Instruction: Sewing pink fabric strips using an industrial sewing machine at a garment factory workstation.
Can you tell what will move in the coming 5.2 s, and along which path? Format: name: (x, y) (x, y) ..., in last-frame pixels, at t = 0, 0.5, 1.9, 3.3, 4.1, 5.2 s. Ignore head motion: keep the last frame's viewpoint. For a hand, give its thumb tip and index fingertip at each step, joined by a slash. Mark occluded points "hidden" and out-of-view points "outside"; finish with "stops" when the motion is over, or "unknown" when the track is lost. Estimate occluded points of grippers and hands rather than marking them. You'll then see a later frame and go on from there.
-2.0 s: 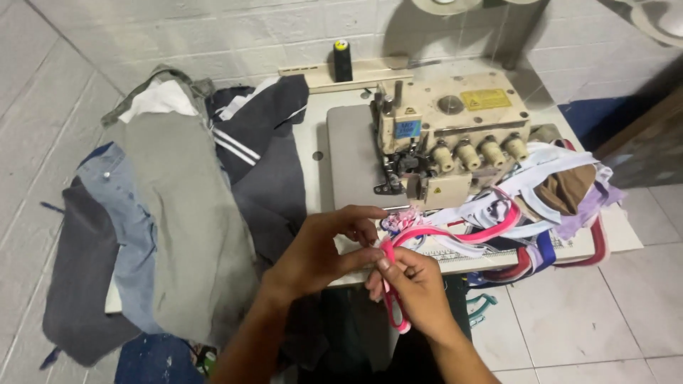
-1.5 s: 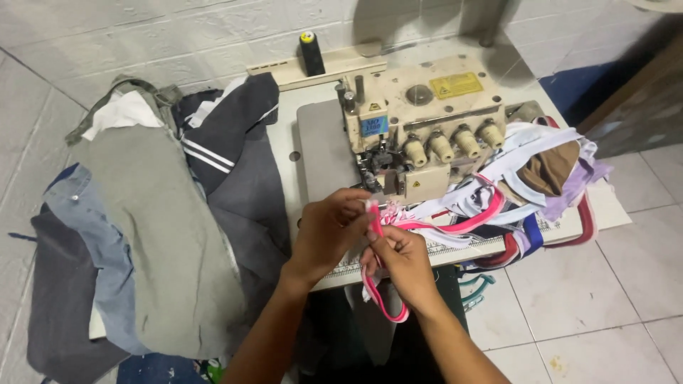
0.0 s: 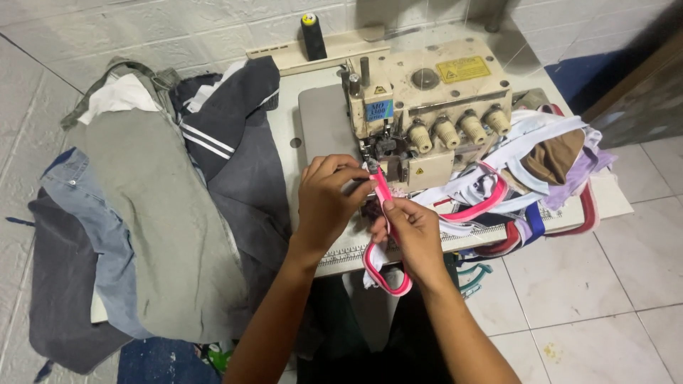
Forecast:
pink fabric strip with white edging: (369, 261) (379, 230) (409, 218) (389, 251) (389, 237) (382, 240)
left hand: (375, 182)/(366, 178) (361, 191)/(355, 190) (359, 198)/(352, 199) (410, 352)/(419, 335) (406, 335)/(414, 314) (399, 331)/(408, 307)
right hand: (384, 202)/(373, 205) (391, 244)/(380, 246) (385, 221)/(374, 227) (390, 265)/(380, 261) (390, 245)/(385, 250) (380, 216)/(375, 215)

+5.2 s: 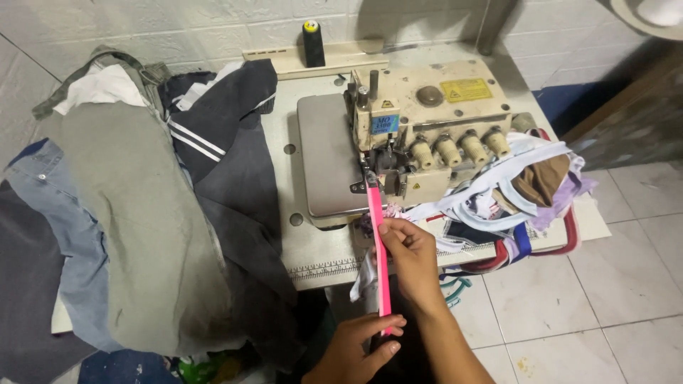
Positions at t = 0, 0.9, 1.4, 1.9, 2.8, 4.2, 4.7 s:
pink fabric strip with white edging: (381, 251) (391, 246) (393, 245) (390, 236) (384, 219) (384, 226) (379, 226)
left hand: (396, 345)/(404, 320) (409, 370)/(414, 356) (411, 370)/(417, 354) (410, 363)/(415, 346) (401, 332)/(407, 318) (329, 104)/(336, 105) (314, 164)/(320, 136)
right hand: (381, 227)/(375, 226) (402, 296)/(387, 298) (408, 294)/(393, 295) (404, 285)/(390, 288) (388, 249)/(377, 256) (395, 282)/(392, 271) (388, 285)/(384, 275)

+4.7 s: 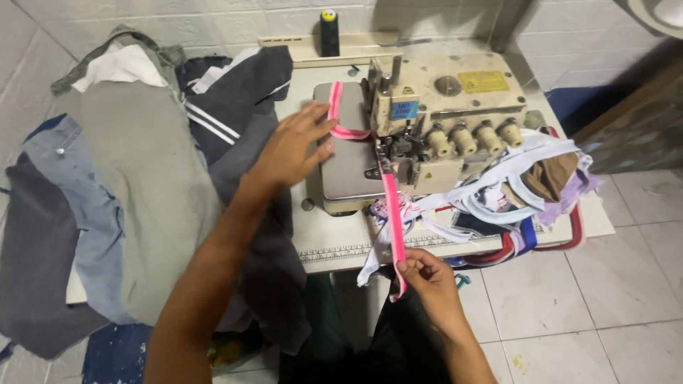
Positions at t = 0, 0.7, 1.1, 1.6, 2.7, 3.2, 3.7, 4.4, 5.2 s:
pink fabric strip with white edging: (393, 208) (393, 206) (396, 201) (398, 205) (395, 195) (391, 184) (388, 178) (396, 189) (393, 186)
left hand: (333, 145)/(339, 118) (336, 152)/(331, 118) (366, 103)/(345, 76) (359, 94)/(355, 75) (372, 70)/(361, 73) (368, 54)/(354, 57) (346, 25)/(335, 41) (363, 91)/(369, 87) (364, 65)/(364, 72)
right hand: (399, 265)/(395, 256) (398, 269)/(393, 271) (414, 288)/(406, 287) (415, 298)/(408, 300) (407, 273)/(401, 274) (402, 249)/(398, 255) (392, 219)/(388, 229) (420, 267)/(410, 277) (413, 277)/(405, 283)

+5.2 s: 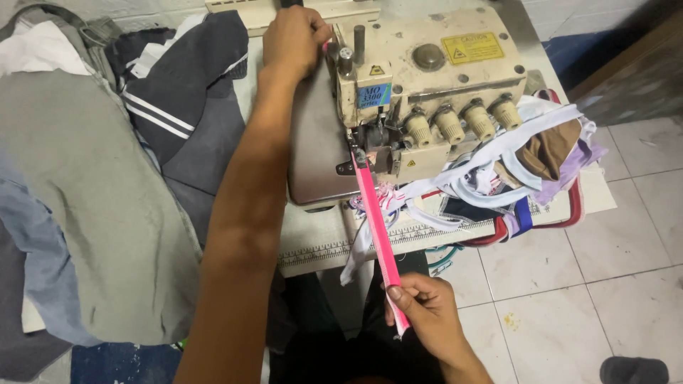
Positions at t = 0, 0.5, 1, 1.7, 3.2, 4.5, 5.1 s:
pink fabric strip with white edging: (366, 181) (362, 174) (361, 175) (322, 53) (284, 127) (312, 37) (323, 53)
left hand: (326, 31)/(327, 39) outside/(298, 1) outside/(297, 16) outside/(318, 3) (260, 131)/(259, 130) (296, 27)/(313, 19) (314, 39)/(320, 35)
right hand: (390, 291)/(383, 296) (375, 256)/(371, 265) (365, 219)/(363, 226) (378, 195)/(373, 203) (381, 216)/(376, 218) (371, 230)/(363, 234) (359, 234)/(357, 236)

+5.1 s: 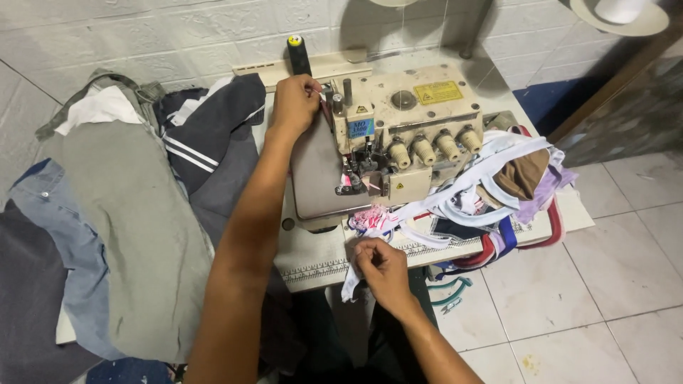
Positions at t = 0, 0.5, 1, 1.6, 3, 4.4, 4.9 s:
pink fabric strip with white edging: (323, 105) (281, 151) (281, 151) (281, 151) (324, 122) (409, 266) (432, 259)
left hand: (316, 94)/(321, 91) (334, 188)/(336, 183) (339, 192)/(341, 187) (312, 142)/(317, 132) (305, 117)/(316, 109) (371, 378)/(375, 362) (375, 330)/(379, 304)
right hand: (355, 250)/(352, 253) (359, 252)/(357, 253) (356, 252)/(355, 252) (355, 253)/(353, 254) (356, 250)/(350, 253) (413, 201)/(404, 212) (437, 265)/(423, 272)

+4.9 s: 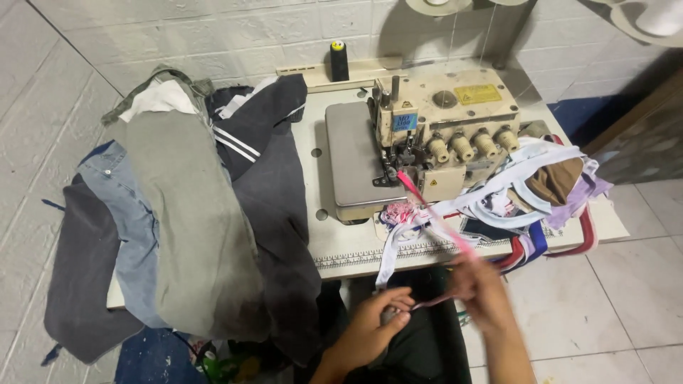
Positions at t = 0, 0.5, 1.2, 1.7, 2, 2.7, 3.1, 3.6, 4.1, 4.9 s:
pink fabric strip with white edging: (465, 251) (480, 230) (524, 209) (529, 209) (505, 243) (361, 299) (309, 212) (315, 199) (317, 205) (319, 194)
left hand: (407, 314)/(410, 291) (397, 339)/(403, 327) (395, 338)/(402, 327) (380, 333)/(387, 324) (388, 337)/(395, 329) (361, 261)/(368, 252) (308, 149)/(317, 159) (322, 130)/(328, 141) (325, 134)/(327, 148) (324, 113)/(322, 126)
right hand: (469, 258)/(455, 264) (496, 233)/(492, 252) (529, 165)/(523, 181) (534, 187)/(526, 197) (519, 243)/(510, 248) (376, 338)/(365, 327) (442, 231)/(441, 230) (449, 224)/(449, 223) (451, 224)/(450, 224) (455, 226)/(454, 225)

